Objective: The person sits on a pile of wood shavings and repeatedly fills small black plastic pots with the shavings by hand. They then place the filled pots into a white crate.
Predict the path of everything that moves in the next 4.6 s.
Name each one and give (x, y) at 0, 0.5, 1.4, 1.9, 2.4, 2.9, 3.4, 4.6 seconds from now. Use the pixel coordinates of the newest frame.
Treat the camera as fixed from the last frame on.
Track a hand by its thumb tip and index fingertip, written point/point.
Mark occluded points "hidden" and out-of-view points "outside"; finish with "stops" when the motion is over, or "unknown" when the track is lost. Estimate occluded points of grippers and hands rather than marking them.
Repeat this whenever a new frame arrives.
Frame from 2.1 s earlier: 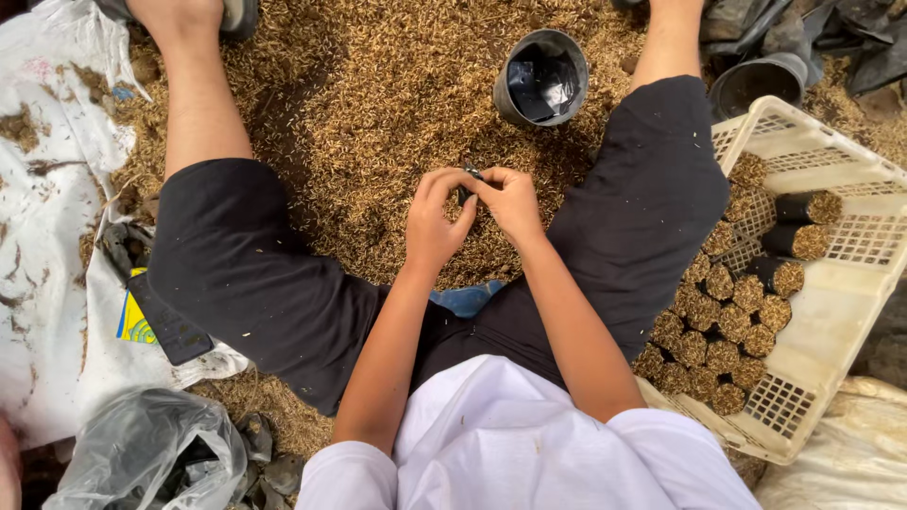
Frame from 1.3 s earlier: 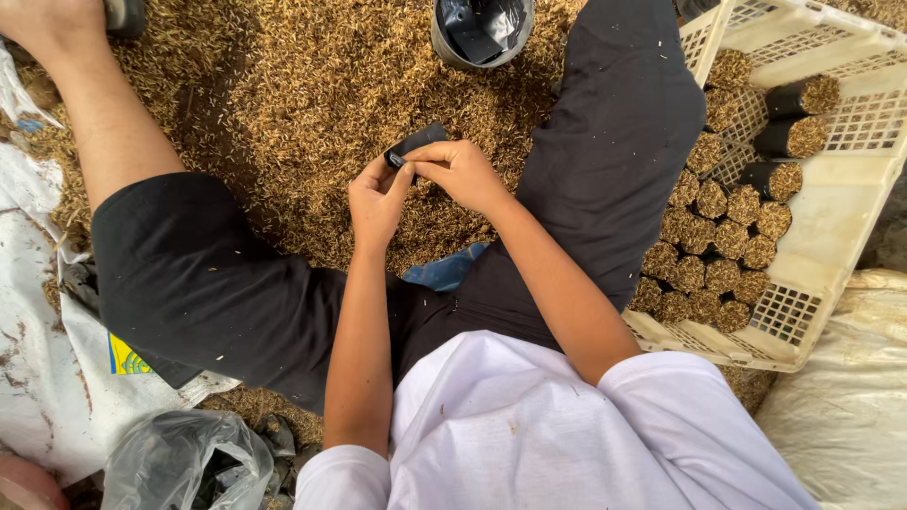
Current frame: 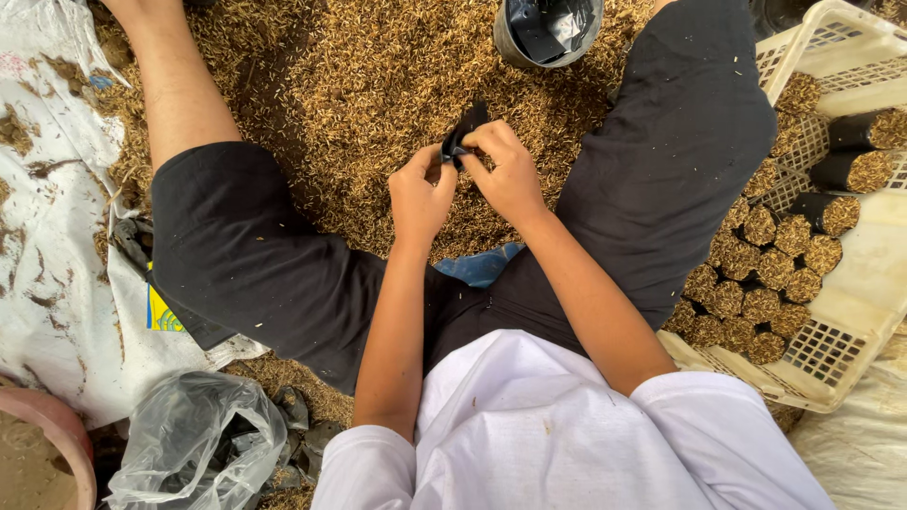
small black plastic planting bag: (463, 133) (468, 139) (450, 136) (460, 137) (469, 130) (454, 141) (454, 143) (454, 154)
left hand: (451, 163)/(447, 144) (463, 164)/(449, 130) (434, 156)/(432, 138) (444, 150)/(446, 139) (452, 149)/(448, 136) (437, 140)/(434, 110) (432, 142)/(422, 106) (428, 164)/(424, 126)
right hand: (465, 157)/(467, 147) (470, 148)/(466, 137) (470, 151)/(472, 141) (460, 160)/(469, 145) (490, 144)/(495, 125) (480, 143)/(484, 140) (461, 124)/(465, 102) (487, 165)/(484, 123)

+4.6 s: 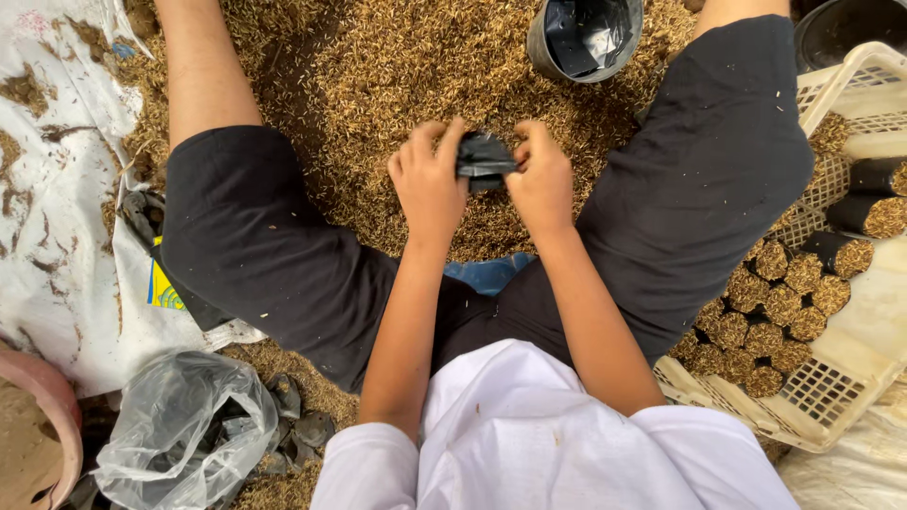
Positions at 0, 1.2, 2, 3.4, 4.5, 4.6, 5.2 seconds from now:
small black plastic planting bag: (485, 159) (404, 142) (449, 174) (470, 174) (465, 170) (466, 168) (464, 179)
left hand: (457, 166)/(458, 128) (389, 155)/(388, 126) (444, 179)/(440, 150) (466, 167)/(467, 149) (464, 153)/(466, 146) (455, 150)/(454, 139) (437, 163)/(425, 148)
right hand: (516, 173)/(518, 130) (449, 207)/(440, 161) (455, 166)/(453, 153) (498, 173)/(493, 149) (455, 213)/(461, 163) (460, 187)/(458, 156) (492, 166)/(494, 151)

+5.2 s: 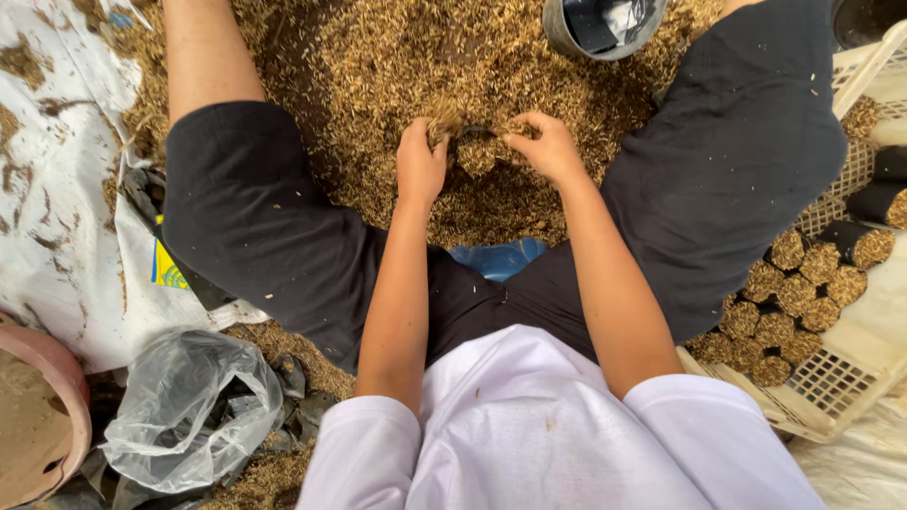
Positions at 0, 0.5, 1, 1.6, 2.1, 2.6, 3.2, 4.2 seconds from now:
small black plastic planting bag: (475, 153) (484, 156) (475, 184) (469, 173) (467, 145) (481, 155) (469, 158) (465, 147)
left hand: (448, 136)/(435, 120) (482, 166)/(470, 115) (464, 159)/(473, 173) (459, 161)/(448, 176) (462, 156)/(453, 158) (464, 120)/(477, 110) (480, 134)/(486, 122) (462, 138)/(445, 158)
right hand: (504, 140)/(506, 124) (492, 145)/(482, 126) (470, 171)/(469, 161) (482, 168)/(476, 158) (492, 184)/(468, 153) (478, 155)/(504, 146) (442, 200)/(481, 141) (457, 203)/(461, 149)

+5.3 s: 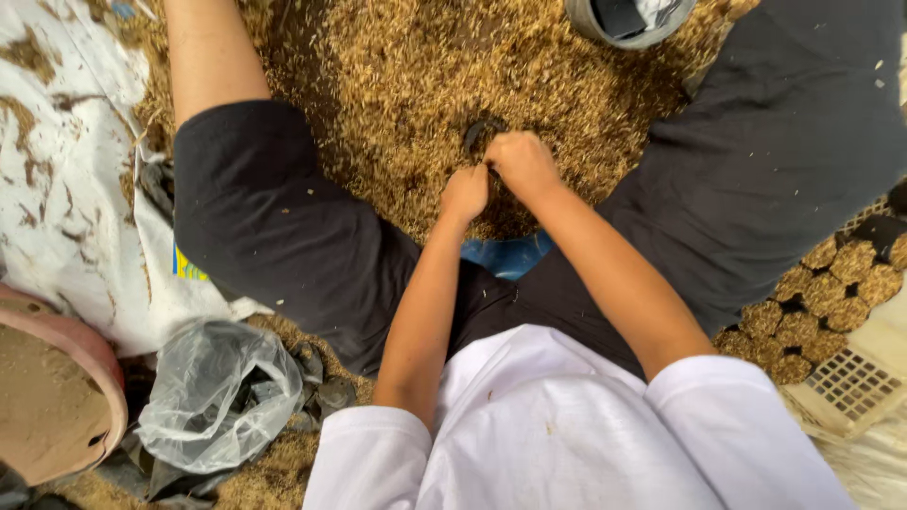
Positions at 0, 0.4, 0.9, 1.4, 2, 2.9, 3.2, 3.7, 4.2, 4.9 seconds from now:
left hand: (487, 161)/(483, 171) (472, 119)/(458, 85) (475, 131)/(488, 112) (469, 137)/(459, 118) (440, 121)/(441, 132) (472, 132)/(464, 143) (451, 119)/(452, 136) (478, 130)/(475, 117) (488, 122)/(482, 113) (473, 133)/(465, 120)
right hand: (491, 164)/(485, 159) (517, 116)/(507, 105) (528, 109)/(521, 98) (507, 132)/(508, 113) (471, 178)/(468, 168) (486, 203)/(497, 144) (481, 176)/(469, 130) (473, 191)/(509, 117) (487, 173)/(507, 148) (482, 165)/(493, 121)

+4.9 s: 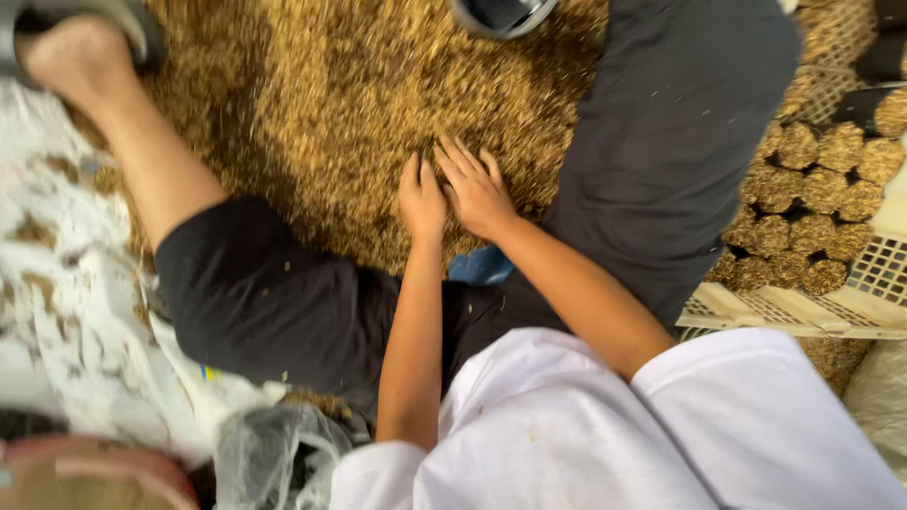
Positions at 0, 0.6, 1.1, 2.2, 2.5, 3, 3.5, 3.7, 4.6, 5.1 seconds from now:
small black plastic planting bag: (445, 167) (420, 159) outside (847, 35) (885, 19) stops
small black plastic planting bag: hidden hidden hidden hidden hidden hidden hidden outside (473, 159) (464, 163)
dark gray plastic pot holding bags: (503, 13) (503, 13) (503, 13) (503, 13) (503, 13) (503, 13) outside outside outside outside
left hand: (424, 158)/(415, 149) (385, 149)/(394, 158) (262, 140)/(272, 135) (322, 151)/(325, 143) (350, 158)/(351, 147) (417, 165)/(426, 153) (254, 258)/(240, 248) (422, 239)/(409, 222) (483, 174)/(456, 159) (444, 164)/(447, 152)
right hand: (443, 183)/(438, 141) (421, 140)/(432, 149) outside (869, 21)/(848, 69) outside (507, 39)/(520, 21) (532, 17)/outside outside (465, 129)/(484, 130) (467, 142)/(472, 133)

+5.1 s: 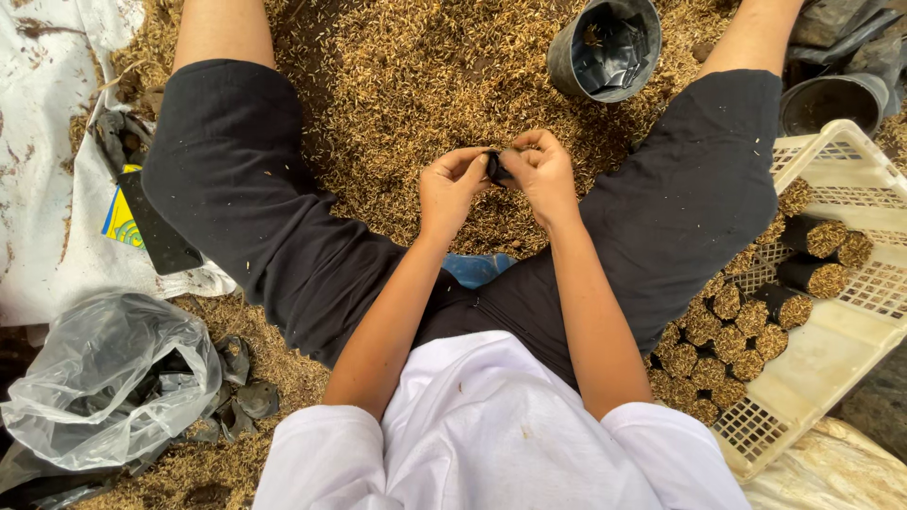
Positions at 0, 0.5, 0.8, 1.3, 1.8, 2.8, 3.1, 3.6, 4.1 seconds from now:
small black plastic planting bag: (497, 166) (492, 141) (500, 143) (491, 150) (485, 145) (449, 143) (429, 139) (442, 150) (360, 100)
left hand: (482, 157)/(488, 149) (497, 163)/(489, 138) (475, 156)/(482, 140) (467, 153)/(471, 120) (469, 149)/(467, 119) (430, 140)/(431, 130) (416, 148)/(430, 129) (447, 160)/(447, 136) (355, 121)/(337, 84)
right hand: (511, 150)/(517, 146) (496, 164)/(514, 138) (508, 159)/(518, 150) (515, 158)/(515, 144) (501, 157)/(507, 140) (450, 190)/(488, 138) (487, 181)/(476, 144) (459, 143)/(463, 127) (413, 221)/(390, 210)

